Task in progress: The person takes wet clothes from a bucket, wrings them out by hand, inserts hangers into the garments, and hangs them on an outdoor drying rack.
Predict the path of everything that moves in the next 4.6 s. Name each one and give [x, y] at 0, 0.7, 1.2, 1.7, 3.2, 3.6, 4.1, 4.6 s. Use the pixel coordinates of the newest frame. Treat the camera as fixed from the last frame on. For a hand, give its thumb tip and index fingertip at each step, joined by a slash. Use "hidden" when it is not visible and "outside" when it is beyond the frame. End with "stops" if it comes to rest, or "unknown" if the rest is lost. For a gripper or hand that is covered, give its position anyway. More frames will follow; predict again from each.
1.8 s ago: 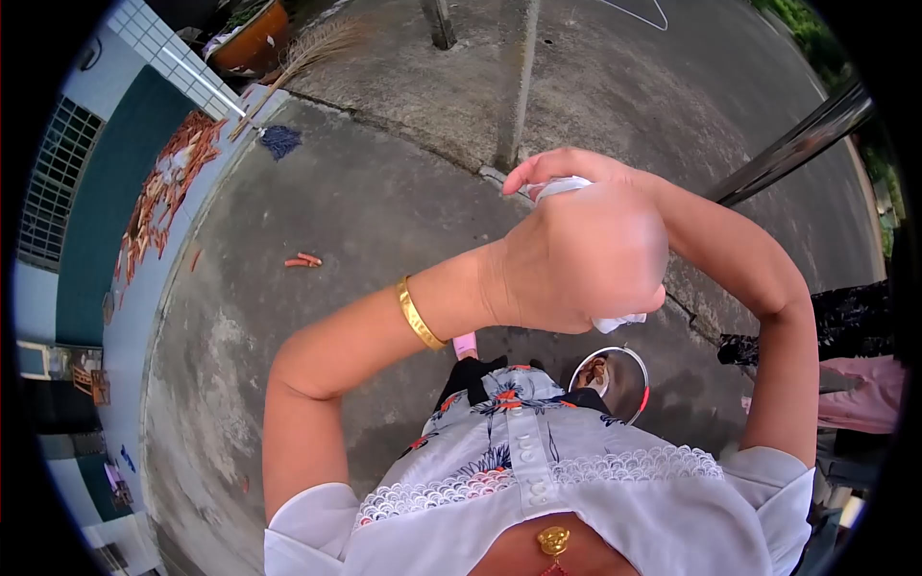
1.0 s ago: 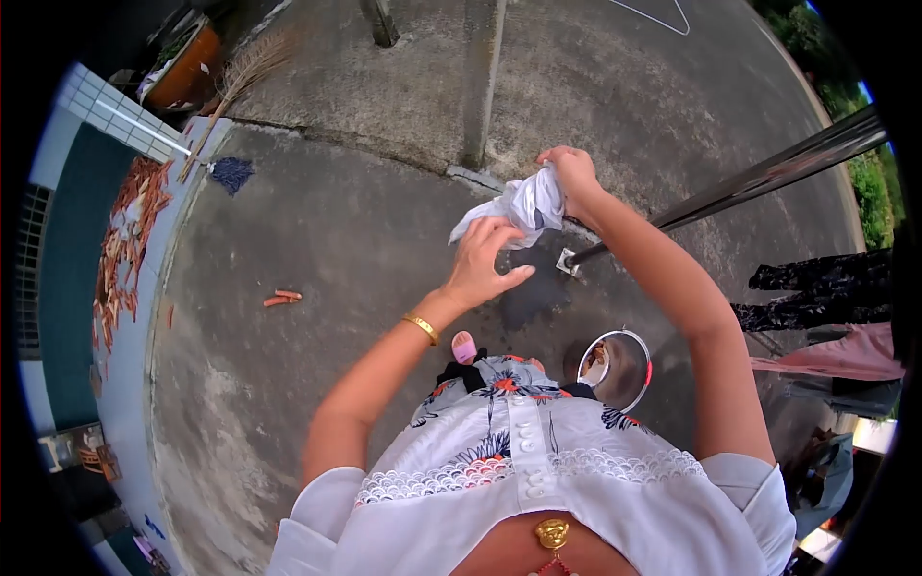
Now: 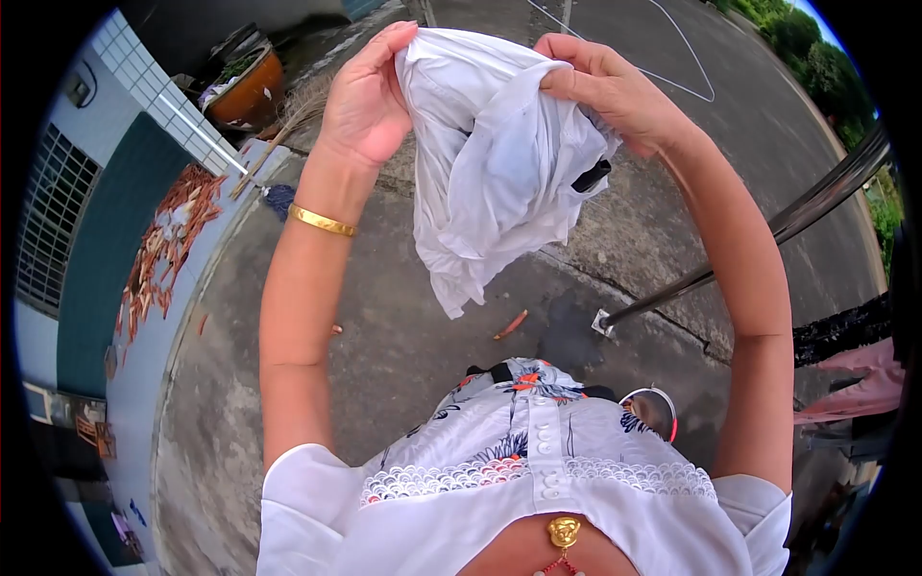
white, gray and black polo shirt: [497, 158] [498, 196] [498, 222] [511, 237] [450, 169] [469, 157] [563, 183] [743, 446]
white wire hanger: [641, 46] [641, 46] [641, 46] [641, 46] outside [616, 112] [769, 213] [822, 409]

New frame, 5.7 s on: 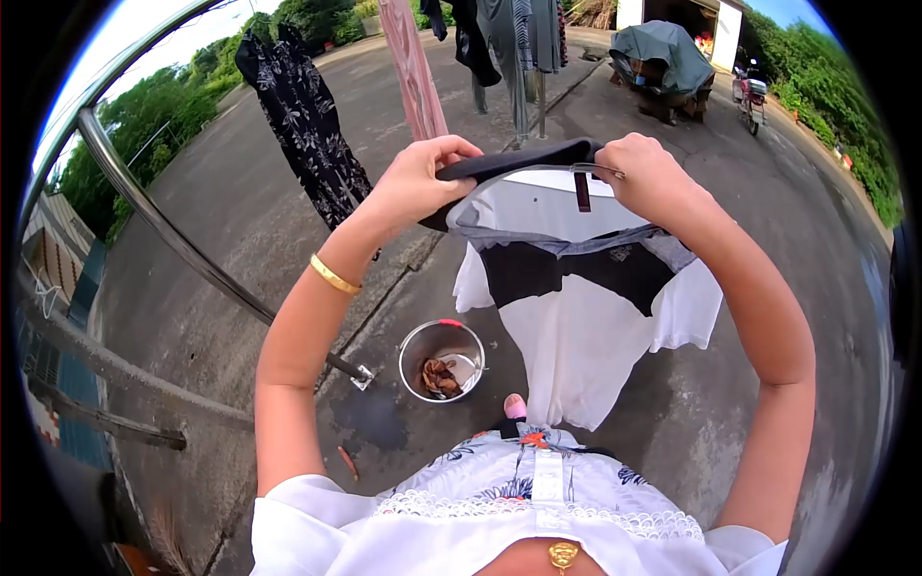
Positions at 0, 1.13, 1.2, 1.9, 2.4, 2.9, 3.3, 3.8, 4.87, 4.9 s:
white, gray and black polo shirt: [576, 281] [596, 93] [594, 87] [570, 61] [570, 50] [577, 43] [585, 39] [597, 44] [530, 13] [527, 12]
white wire hanger: [562, 168] [612, 63] [607, 52] [541, 18] [570, 13] [592, 0] [596, 1] [595, 10] outside outside
left hand: [475, 187]/[480, 162] [559, 64]/[560, 61] [553, 58]/[554, 55] [515, 31]/[512, 29] [533, 27]/[530, 27] [520, 41]/[523, 46] [534, 52]/[533, 55] [540, 74]/[540, 77] [518, 98]/[517, 99] [518, 99]/[516, 101]
right hand: [611, 179]/[615, 184] [643, 78]/[647, 79] [637, 75]/[639, 79] [622, 51]/[622, 50] [605, 29]/[604, 33] [624, 19]/[622, 18] [623, 15]/[621, 16] [622, 21]/[623, 23] outside outside

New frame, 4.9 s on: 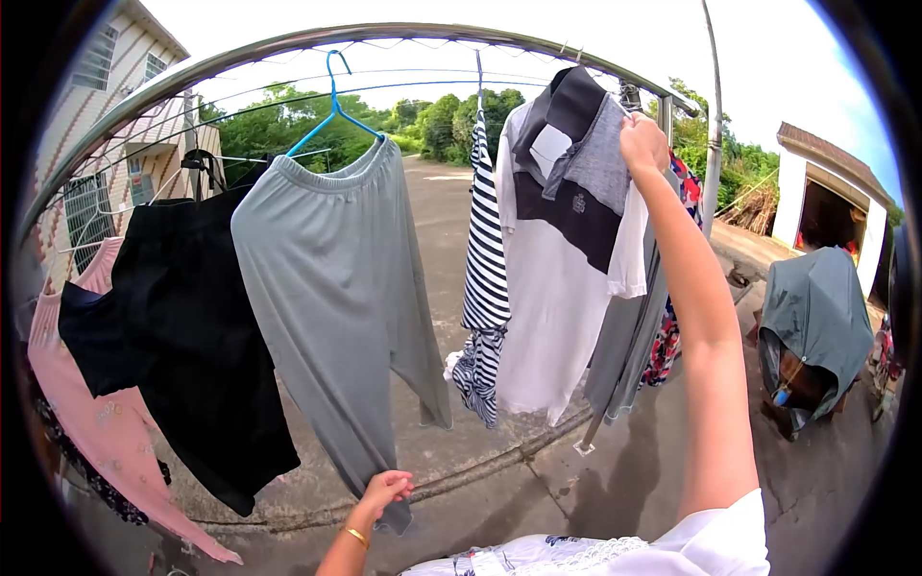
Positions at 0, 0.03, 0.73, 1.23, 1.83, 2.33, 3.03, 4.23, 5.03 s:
white, gray and black polo shirt: [565, 238] [558, 231] [569, 190] [514, 106] [539, 113] [529, 110] [529, 110] hidden hidden
white wire hanger: [576, 72] [572, 69] [559, 97] [532, 91] [536, 92] hidden hidden hidden hidden
left hand: [405, 481]/[410, 477] [404, 483]/[408, 479] [376, 535]/[378, 531] [376, 538]/[378, 535] [363, 558]/[365, 556] outside outside outside unknown
right hand: [626, 120]/[629, 120] [620, 121]/[622, 120] [588, 160]/[590, 161] [596, 224]/[596, 222] [574, 146]/[575, 144] [603, 204]/[604, 199] [552, 527]/[551, 524] outside outside

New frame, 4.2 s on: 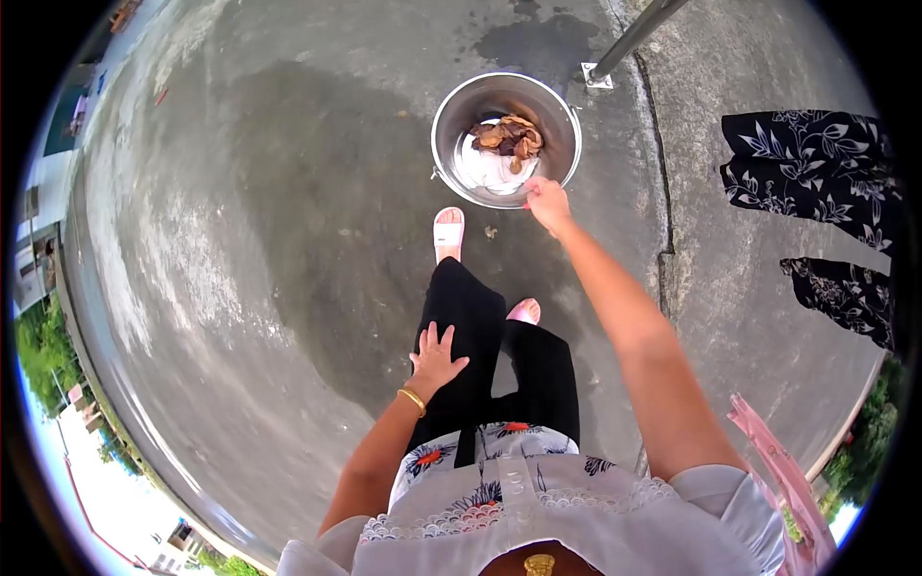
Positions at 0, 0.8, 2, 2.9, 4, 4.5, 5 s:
brown and orange plaid cloth: [509, 140] [498, 145] [679, 442] hidden hidden hidden outside
left hand: [465, 363]/[450, 326] [416, 278]/[410, 242] [674, 376]/[639, 399] unknown
right hand: [529, 195]/[525, 186] [512, 166]/[513, 165] [781, 418]/[765, 362] unknown

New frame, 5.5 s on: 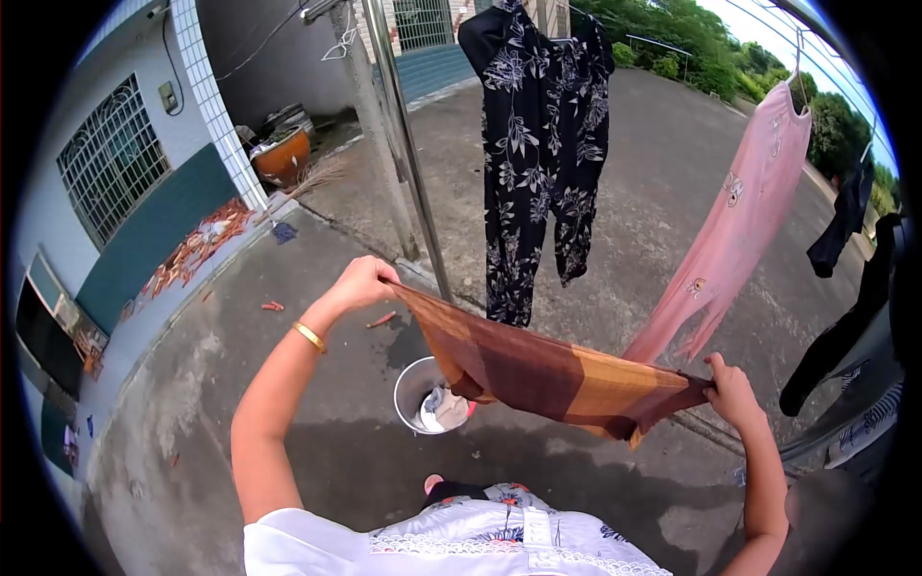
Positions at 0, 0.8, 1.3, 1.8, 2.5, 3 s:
brown and orange plaid cloth: [540, 374] [368, 351] [346, 304] [303, 288] [275, 209] [271, 163]
left hand: [396, 294]/[397, 288] [232, 304]/[232, 305] [214, 268]/[215, 267] [207, 284]/[205, 282] [197, 193]/[197, 196] [228, 158]/[228, 153]
right hand: [707, 393]/[711, 383] [456, 292]/[456, 286] [385, 219]/[387, 216] [333, 190]/[331, 189] [296, 119]/[298, 120] [265, 138]/[267, 126]

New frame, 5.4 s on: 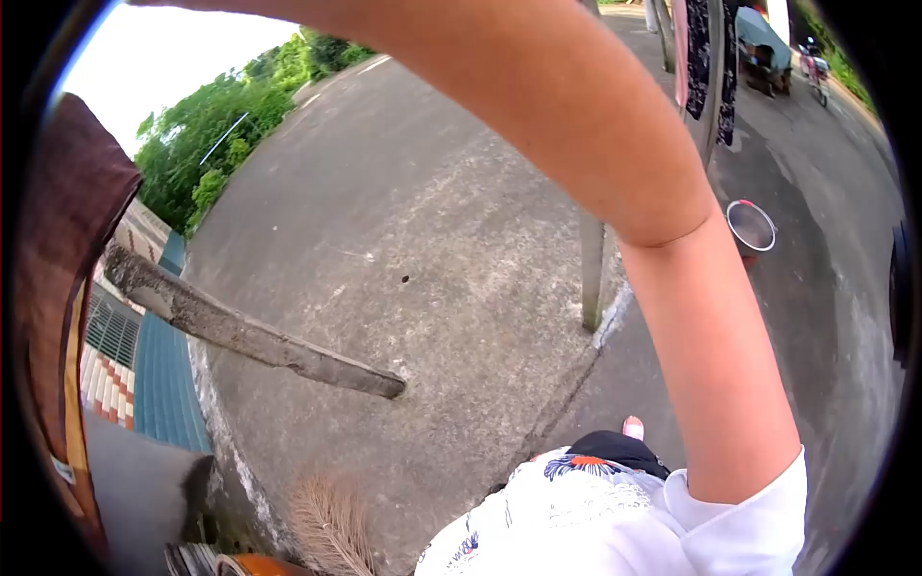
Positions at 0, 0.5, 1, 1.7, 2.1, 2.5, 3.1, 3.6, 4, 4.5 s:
bunch of beige and blue cloths: [739, 245] [739, 245] [739, 245] [739, 245] [739, 245] [730, 251] [752, 221] [764, 197] [769, 188] [747, 201]

